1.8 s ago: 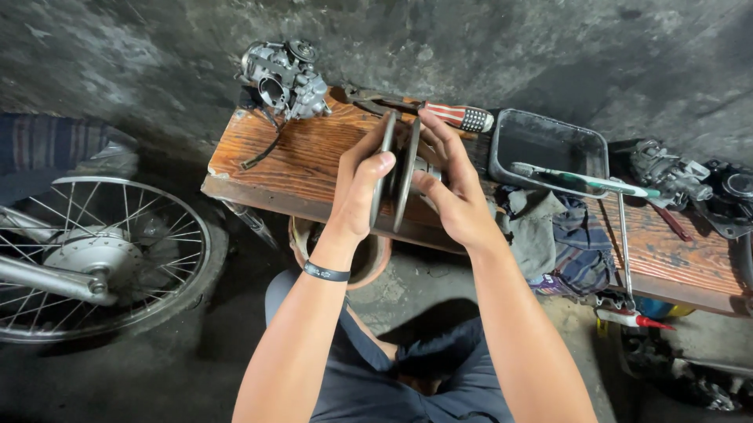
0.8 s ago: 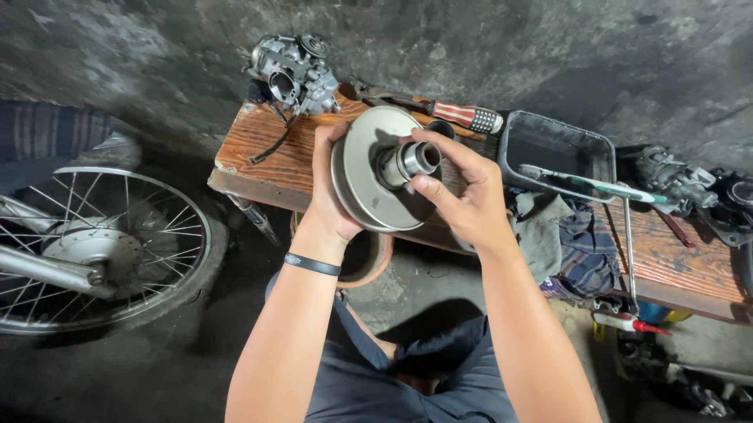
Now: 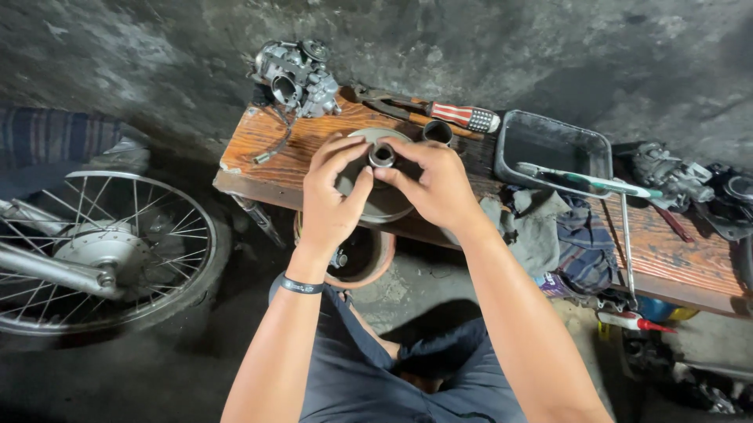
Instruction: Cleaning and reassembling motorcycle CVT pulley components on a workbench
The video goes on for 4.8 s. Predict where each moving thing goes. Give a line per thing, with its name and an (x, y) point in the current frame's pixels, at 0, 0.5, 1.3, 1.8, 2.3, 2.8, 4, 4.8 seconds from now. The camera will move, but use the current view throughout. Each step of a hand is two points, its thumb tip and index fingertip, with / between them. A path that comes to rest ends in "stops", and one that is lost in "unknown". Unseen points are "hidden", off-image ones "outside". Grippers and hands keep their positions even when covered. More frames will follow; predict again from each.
left hand: (371, 172)/(371, 145) (425, 195)/(439, 181) (522, 222)/(530, 214) (522, 218)/(531, 210) (515, 218)/(528, 211) stops
right hand: (378, 175)/(380, 143) (489, 183)/(484, 165) (520, 222)/(514, 214) (520, 220)/(514, 221) stops

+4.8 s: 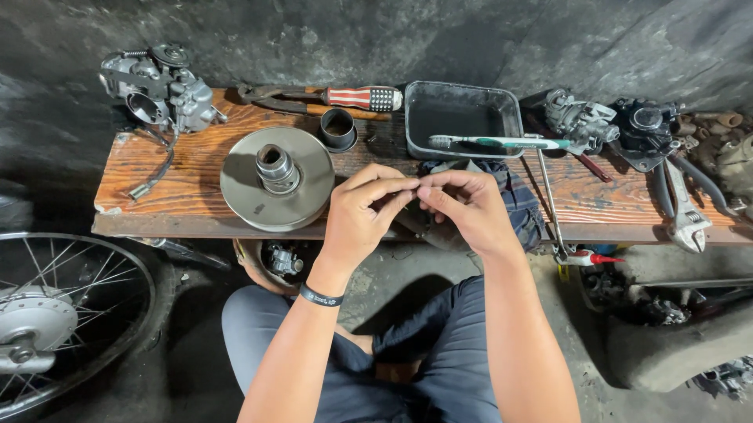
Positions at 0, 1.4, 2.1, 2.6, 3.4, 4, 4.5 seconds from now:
small metal guide pin: (418, 187) (400, 175) (396, 176) (405, 180) (425, 183) (423, 182) (426, 188)
left hand: (411, 191)/(420, 184) (400, 180)/(399, 171) (396, 178)/(395, 173) (405, 185)/(400, 164) (417, 191)/(426, 180) (416, 187)/(421, 164) (422, 193)/(427, 187)
right hand: (424, 192)/(421, 191) (417, 184)/(419, 179) (390, 208)/(397, 197) (428, 191)/(428, 185) (429, 183)/(428, 178) (427, 189)/(429, 184) (429, 192)/(435, 186)

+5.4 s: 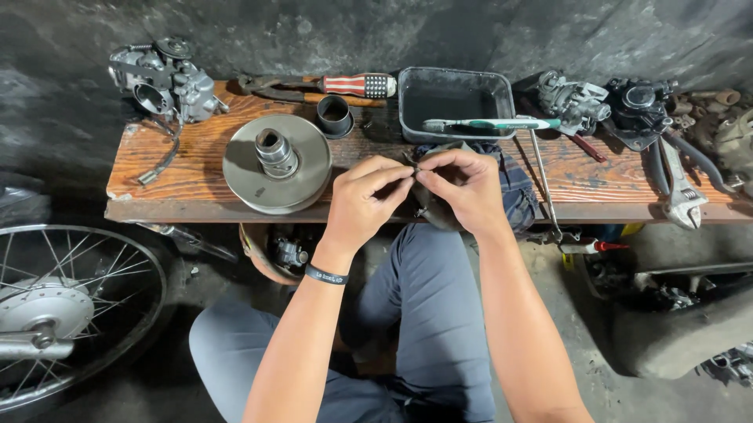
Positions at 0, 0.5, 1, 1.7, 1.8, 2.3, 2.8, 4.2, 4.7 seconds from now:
right hand: (419, 178)/(424, 171) (422, 173)/(425, 166) (433, 167)/(433, 161) (431, 176)/(434, 173) (429, 178)/(432, 175) (428, 176)/(430, 171) (428, 170)/(428, 165) stops

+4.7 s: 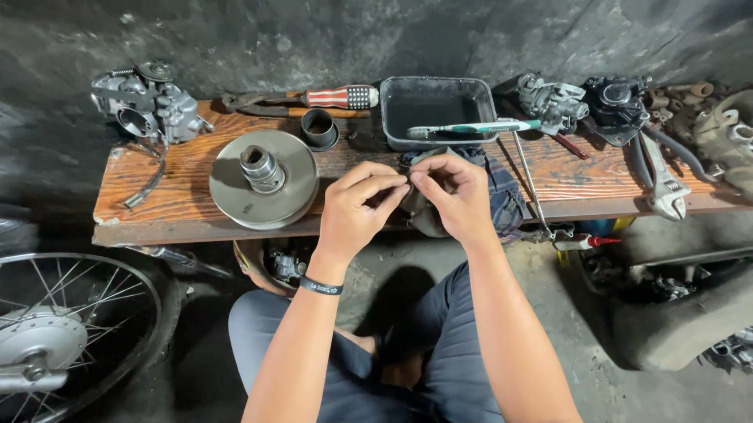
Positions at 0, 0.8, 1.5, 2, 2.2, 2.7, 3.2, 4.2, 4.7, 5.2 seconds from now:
small metal guide pin: (408, 179) (402, 178) (398, 182) (399, 182) (392, 179) (364, 159) (374, 166) (392, 179) (411, 174) (413, 177)
left hand: (403, 185)/(407, 182) (396, 182)/(400, 180) (397, 185)/(385, 194) (393, 184)/(377, 195) (387, 180)/(373, 191) (362, 162)/(362, 159) (338, 177)/(345, 180) (383, 186)/(383, 182) (405, 177)/(402, 175) (413, 184)/(404, 170)
right hand: (411, 177)/(411, 175) (414, 179)/(413, 177) (415, 180)/(413, 179) (411, 178)/(409, 179) (412, 181)/(412, 181) (415, 195)/(417, 198) (417, 194)/(416, 196) (414, 185)/(412, 185) (413, 179)/(411, 174) (419, 171)/(417, 168)

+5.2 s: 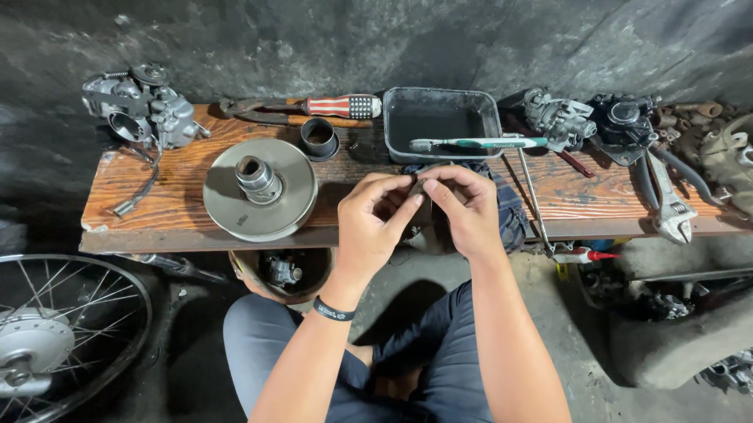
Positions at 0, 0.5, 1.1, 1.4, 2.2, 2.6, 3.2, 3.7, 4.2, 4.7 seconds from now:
right hand: (426, 182)/(424, 178) (422, 187)/(423, 182) (416, 194)/(416, 188) (418, 189)/(417, 187) (422, 185)/(418, 187) (419, 191)/(419, 190) (418, 189)/(418, 188) (418, 190)/(414, 188) (423, 185)/(418, 190) (424, 182)/(417, 188)

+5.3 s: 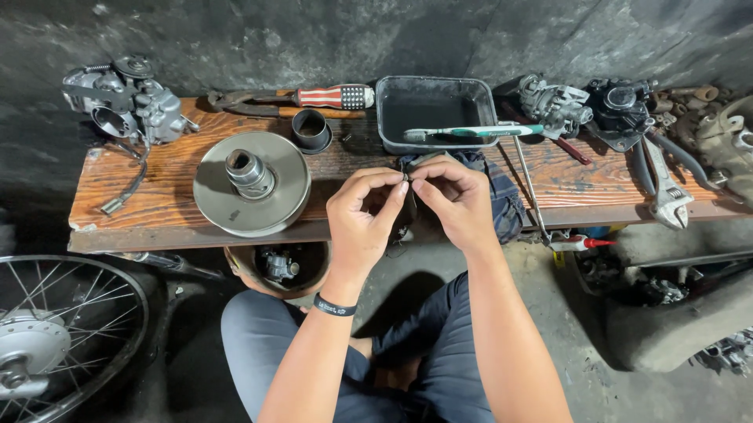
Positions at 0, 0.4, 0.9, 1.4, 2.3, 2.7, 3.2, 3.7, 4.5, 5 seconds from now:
small metal guide pin: (407, 177) (407, 178) (407, 177) (409, 178) (411, 182) (407, 177) (407, 181) (407, 181) (441, 177) (385, 190)
left hand: (405, 183)/(402, 178) (404, 185)/(403, 181) (405, 184)/(402, 180) (407, 185)/(404, 183) (406, 189)/(408, 184) (406, 183)/(404, 181) (405, 183)/(408, 179) (405, 186)/(408, 181) (403, 186)/(405, 160) (350, 202)/(345, 175)
right hand: (412, 183)/(413, 184) (413, 181)/(412, 182) (410, 187)/(414, 184) (414, 176)/(411, 177) (420, 176)/(417, 179) (414, 178)/(413, 180) (408, 184)/(411, 173) (410, 182)/(410, 178) (454, 170)/(442, 166) (396, 192)/(389, 187)

